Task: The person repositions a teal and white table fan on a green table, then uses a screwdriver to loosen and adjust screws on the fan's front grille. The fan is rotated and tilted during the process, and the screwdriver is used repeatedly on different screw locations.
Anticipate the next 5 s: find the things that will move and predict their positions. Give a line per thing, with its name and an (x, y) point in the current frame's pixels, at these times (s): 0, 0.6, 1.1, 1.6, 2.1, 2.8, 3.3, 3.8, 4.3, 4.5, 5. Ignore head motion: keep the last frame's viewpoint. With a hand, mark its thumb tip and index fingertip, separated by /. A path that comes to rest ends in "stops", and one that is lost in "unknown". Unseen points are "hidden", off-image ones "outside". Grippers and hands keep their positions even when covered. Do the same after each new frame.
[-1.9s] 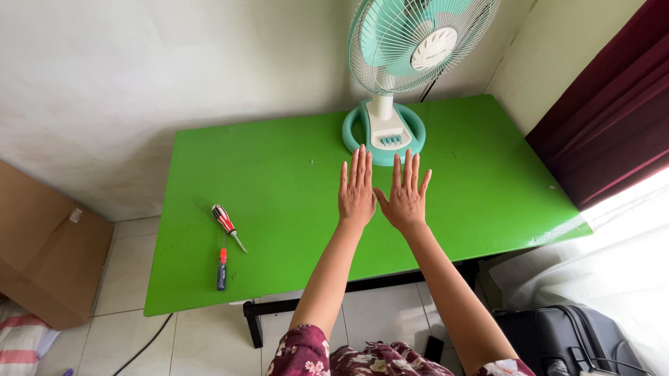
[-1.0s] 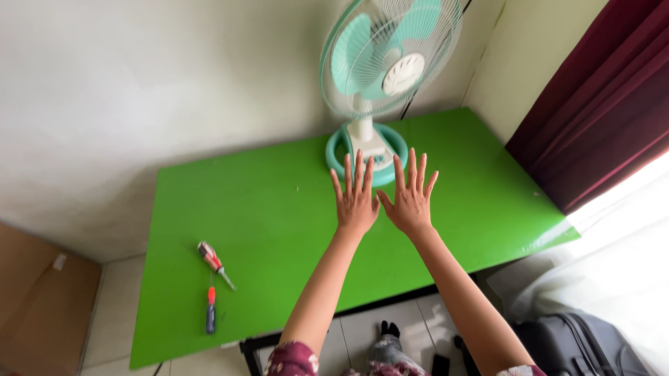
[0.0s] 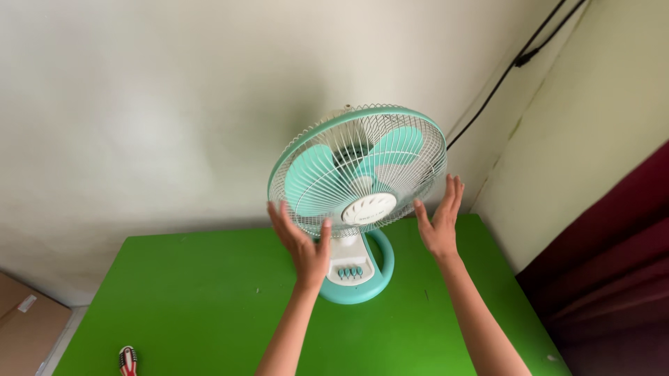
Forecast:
teal and white table fan: (358, 196) (360, 199) (362, 198) (347, 211) (348, 217) (341, 247) (332, 256) (326, 248) (323, 238) (326, 232) (355, 240)
left hand: (328, 221)/(281, 201) (297, 211)/(264, 195) (277, 206)/(264, 200) (241, 225)/(244, 213) (238, 232)/(242, 222) (263, 235)/(237, 208) (363, 238)/(346, 188) (327, 225)/(295, 181) (243, 225)/(213, 194) (224, 244)/(226, 213) (264, 263)/(294, 248)
right hand: (415, 201)/(451, 176) (426, 193)/(447, 169) (428, 195)/(453, 172) (417, 216)/(445, 187) (420, 223)/(446, 196) (419, 252)/(462, 225) (387, 248)/(438, 207) (386, 258)/(430, 207) (380, 237)/(423, 194) (362, 233)/(408, 191) (346, 290)/(405, 278)

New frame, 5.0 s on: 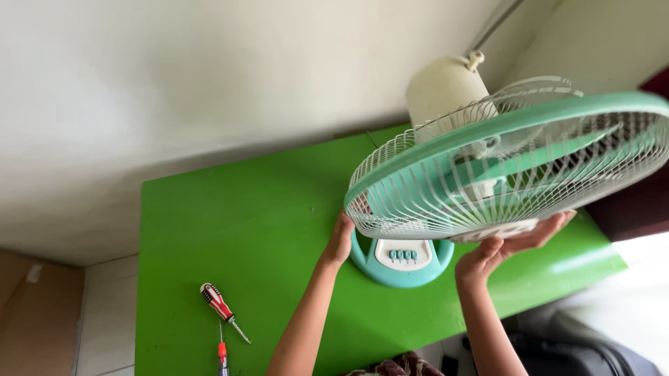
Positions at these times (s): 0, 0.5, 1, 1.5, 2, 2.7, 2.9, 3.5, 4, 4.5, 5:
teal and white table fan: (455, 178) (481, 182) (458, 170) (461, 176) (468, 183) (447, 165) (440, 165) (426, 153) (426, 163) (433, 170) (448, 159)
left hand: (347, 216)/(361, 191) (395, 266)/(395, 204) (413, 272)/(389, 214) (370, 262)/(370, 209) (355, 274)/(354, 246) (370, 283)/(356, 259) (379, 287)/(362, 264) (405, 286)/(381, 270) (403, 241)/(395, 222) (421, 208)/(429, 204) (426, 205)/(434, 210)
right hand: (496, 242)/(563, 220) (458, 238)/(488, 223) (457, 226)/(488, 191) (465, 258)/(498, 243) (383, 295)/(411, 262) (394, 280)/(398, 249) (402, 278)/(409, 238) (423, 269)/(417, 227) (487, 254)/(524, 233) (472, 256)/(490, 248) (542, 257)/(612, 207)

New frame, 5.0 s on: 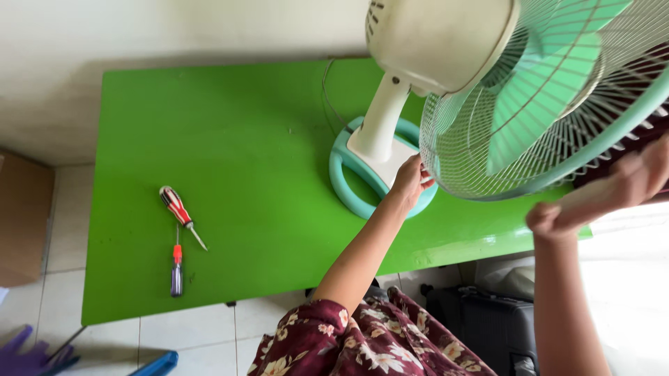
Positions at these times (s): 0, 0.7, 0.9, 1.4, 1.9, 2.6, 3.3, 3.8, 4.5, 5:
teal and white table fan: (460, 99) (466, 83) (469, 87) (432, 84) (446, 98) (441, 111) (464, 90) (420, 121) (399, 124) (400, 123)
left hand: (425, 153)/(431, 159) (411, 151)/(422, 151) (406, 151)/(417, 147) (394, 206)/(381, 184) (380, 133)/(348, 104) (379, 128)/(361, 103) (379, 107)/(369, 70) (365, 116)/(372, 86) (348, 128)/(353, 95) (352, 136)/(347, 102)
right hand: (540, 202)/(628, 155) (550, 153)/(661, 91) (543, 159)/(655, 93) (478, 180)/(524, 140) (463, 222)/(498, 183) (465, 210)/(520, 162) outside (625, 162)/(615, 150) (587, 129)/(577, 138) (589, 66)/(580, 74)

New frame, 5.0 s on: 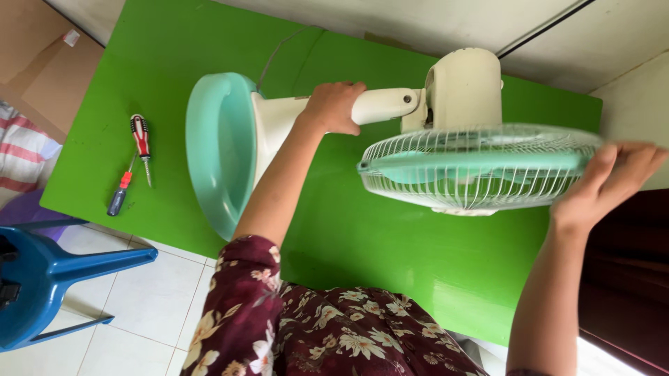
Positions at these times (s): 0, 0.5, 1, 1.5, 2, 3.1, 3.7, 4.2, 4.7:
teal and white table fan: (397, 136) (400, 133) (390, 140) (395, 146) (404, 134) (413, 153) (423, 159) (445, 170) (461, 189)
left hand: (352, 131)/(360, 95) (358, 143)/(353, 111) (356, 155)/(349, 131) (361, 156)/(351, 135) (327, 85)/(316, 71) (302, 145)/(303, 149) (352, 207)/(346, 196) (403, 259)/(410, 229) (433, 316)/(453, 291)
right hand: (610, 151)/(604, 156) (589, 57)/(593, 65) (537, 36)/(550, 47) (532, 49)/(537, 48) (502, 79)/(550, 57) (352, 258)/(356, 204) (449, 257)/(446, 235) (528, 268)/(523, 255) (592, 320)/(606, 305)

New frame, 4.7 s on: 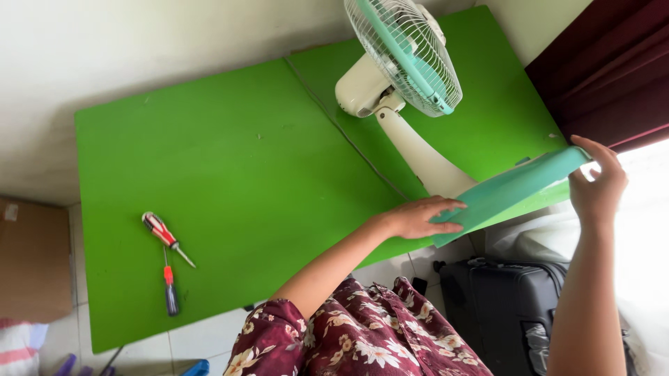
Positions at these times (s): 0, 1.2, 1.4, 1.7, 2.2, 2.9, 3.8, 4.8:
teal and white table fan: (418, 120) (385, 130) (379, 130) (363, 128) (338, 154) (330, 152) (349, 172) (347, 174)
left hand: (457, 231)/(460, 205) (373, 131)/(351, 138) (364, 129)/(344, 135) (343, 129)/(323, 136) (326, 164)/(309, 169) (288, 184)/(264, 184) (314, 211)/(264, 204) (304, 234)/(257, 237)
right hand: (571, 156)/(574, 138) (564, 167)/(532, 161) (564, 161)/(532, 156) (553, 147)/(519, 143) (508, 127)/(483, 124) (404, 176)/(405, 148) (392, 188)/(373, 169) (395, 185)/(373, 165)

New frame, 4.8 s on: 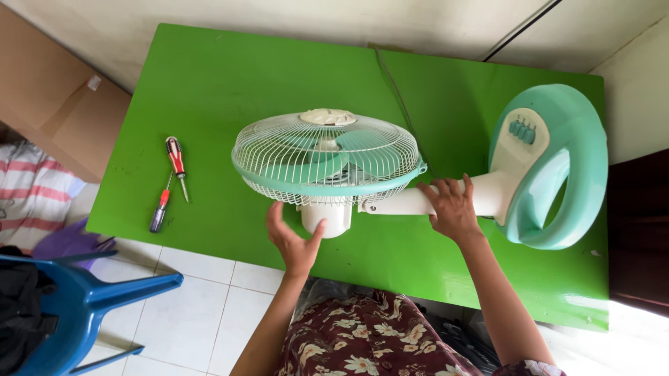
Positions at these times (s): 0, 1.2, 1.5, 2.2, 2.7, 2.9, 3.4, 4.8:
teal and white table fan: (392, 183) (391, 169) stops
screwdriver with blue and orange handle: (162, 205) (162, 205) (162, 205) (162, 205) (162, 205) (162, 205) (162, 205) (192, 218)
left hand: (322, 222)/(280, 205) (364, 195)/(377, 172) (343, 206)/(340, 160) (315, 223)/(283, 187) (275, 255)/(246, 227) (225, 276)/(198, 248) (174, 287)/(161, 263) (184, 219)/(201, 205)
right hand: (434, 215)/(421, 185) (412, 200)/(442, 173) (405, 205)/(429, 179) (378, 208)/(400, 186) (319, 224)/(338, 204) (263, 243)/(275, 220) (193, 249)/(196, 226) (199, 232)/(210, 230)

